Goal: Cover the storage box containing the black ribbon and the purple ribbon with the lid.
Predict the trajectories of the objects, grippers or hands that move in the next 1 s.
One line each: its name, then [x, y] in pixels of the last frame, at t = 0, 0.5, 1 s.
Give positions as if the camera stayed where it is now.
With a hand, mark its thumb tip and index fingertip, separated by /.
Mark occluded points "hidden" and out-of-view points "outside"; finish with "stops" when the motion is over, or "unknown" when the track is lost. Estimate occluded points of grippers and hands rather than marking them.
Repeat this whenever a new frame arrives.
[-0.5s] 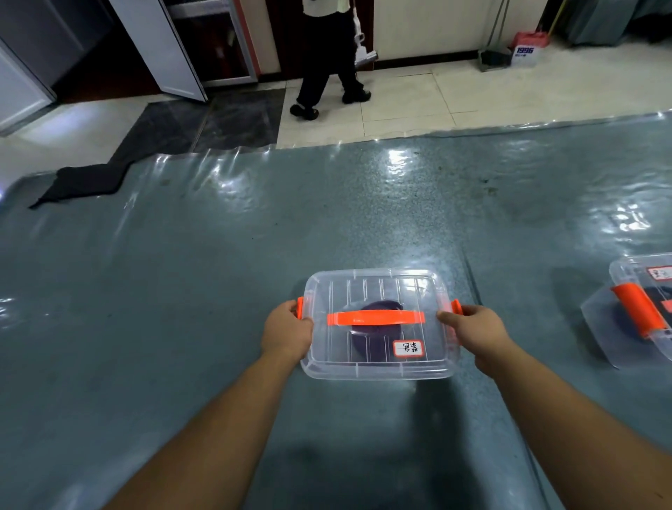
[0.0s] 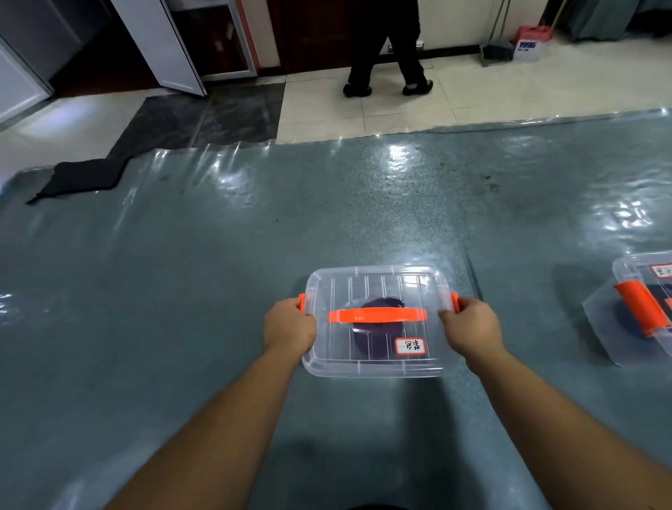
left hand: [303, 322]/[313, 320] [314, 313]/[309, 306] [309, 313]/[314, 318]

